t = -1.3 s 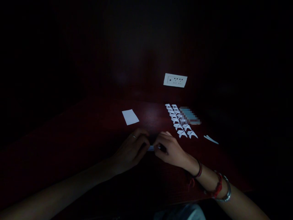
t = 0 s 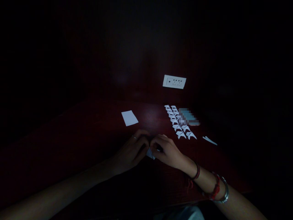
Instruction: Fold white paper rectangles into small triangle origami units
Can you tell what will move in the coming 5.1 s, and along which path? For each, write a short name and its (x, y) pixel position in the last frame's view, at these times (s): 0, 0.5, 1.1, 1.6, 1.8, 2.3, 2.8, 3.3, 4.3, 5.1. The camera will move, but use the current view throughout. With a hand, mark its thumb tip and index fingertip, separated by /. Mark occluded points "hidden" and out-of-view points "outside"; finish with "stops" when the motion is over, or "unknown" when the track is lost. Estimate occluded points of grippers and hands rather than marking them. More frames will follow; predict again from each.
white paper piece with origami creases: (151, 153) (146, 146) (148, 145) (148, 148) (148, 147) (146, 145) (150, 150) (152, 158) (147, 150) (147, 146)
left hand: (147, 147)/(150, 149) (140, 138)/(141, 143) (145, 144)/(149, 142) (144, 143)/(146, 146) (142, 140)/(143, 144) (143, 140)/(146, 136) (145, 147)/(144, 147) (137, 157)/(148, 159) (137, 147)/(142, 144) (140, 149)/(144, 143)
right hand: (153, 149)/(152, 151) (158, 145)/(157, 147) (153, 146)/(152, 146) (154, 149)/(152, 150) (158, 147)/(156, 148) (156, 142)/(153, 137) (155, 142)/(152, 139) (156, 151)/(151, 153) (155, 168)/(148, 154) (160, 154)/(151, 150)

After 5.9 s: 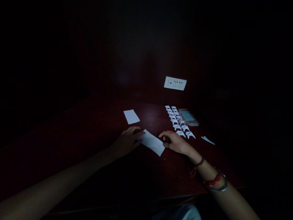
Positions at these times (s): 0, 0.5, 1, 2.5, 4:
left hand: (141, 140)/(146, 133) (149, 140)/(148, 132) (146, 140)/(150, 125) (150, 139)/(152, 133) (149, 135)/(149, 134)
right hand: (165, 144)/(159, 138) (157, 146)/(152, 135) (155, 146)/(151, 130) (155, 136)/(153, 128) (152, 136)/(150, 133)

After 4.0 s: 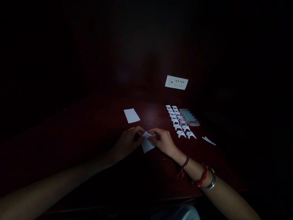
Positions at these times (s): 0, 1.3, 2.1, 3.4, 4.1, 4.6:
white paper piece with origami creases: (147, 142) (145, 145) (148, 148) (148, 149) (149, 150) (148, 148)

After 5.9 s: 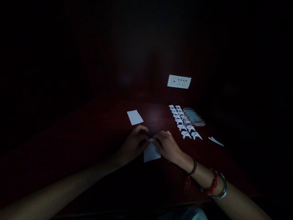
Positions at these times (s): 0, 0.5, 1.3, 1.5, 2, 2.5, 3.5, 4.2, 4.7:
white paper piece with origami creases: (152, 151) (153, 152) (153, 152) (153, 152) (156, 152) (150, 141) (148, 140) (151, 141) (153, 142)
left hand: (149, 141)/(150, 142) (148, 143)/(146, 146) (148, 144)/(147, 146) (148, 144)/(146, 147) (149, 152)/(155, 148) (146, 145)/(150, 144) (145, 145)/(145, 138) (148, 145)/(150, 140) (149, 147)/(151, 143)
right hand: (153, 142)/(152, 141) (155, 141)/(155, 144) (157, 141)/(152, 141) (157, 141)/(155, 142) (157, 143)/(156, 143) (158, 141)/(156, 141) (157, 139)/(158, 130) (154, 143)/(155, 129) (158, 141)/(154, 134)

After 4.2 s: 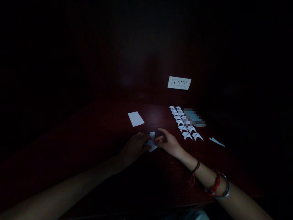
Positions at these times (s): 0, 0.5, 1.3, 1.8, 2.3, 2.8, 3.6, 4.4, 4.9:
white paper piece with origami creases: (152, 142) (154, 143) (153, 141) (152, 130) (151, 128) (152, 133) stops
left hand: (150, 145)/(152, 141) (151, 147)/(153, 143) (149, 140)/(154, 137) (152, 139)/(151, 132) (150, 136)/(150, 131) (152, 138)/(151, 132) (151, 138)/(153, 136) stops
right hand: (156, 144)/(157, 129) (160, 141)/(156, 135) (158, 139)/(154, 138) (160, 136)/(155, 135) (162, 135)/(157, 133) (160, 136)/(156, 133) (157, 139)/(153, 131) (158, 138)/(153, 135) (159, 136)/(153, 133)

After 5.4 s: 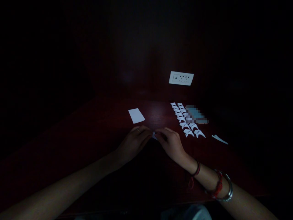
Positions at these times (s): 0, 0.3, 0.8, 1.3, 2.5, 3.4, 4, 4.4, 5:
white paper piece with origami creases: (154, 136) (152, 139) (154, 141) (150, 143) (152, 142) (152, 145) stops
left hand: (150, 136)/(154, 136) (149, 137)/(153, 136) (151, 139)/(154, 138) (151, 138)/(155, 139) (149, 141)/(150, 128) (146, 149)/(152, 148) (143, 151)/(153, 147) (140, 150)/(154, 146) (135, 149)/(153, 147)
right hand: (158, 135)/(153, 132) (155, 138)/(153, 137) (156, 139)/(152, 139) (154, 141)/(151, 141) (157, 138)/(158, 142) (157, 148)/(155, 146) (160, 153)/(153, 151) (161, 150)/(153, 149) (161, 151)/(154, 149)

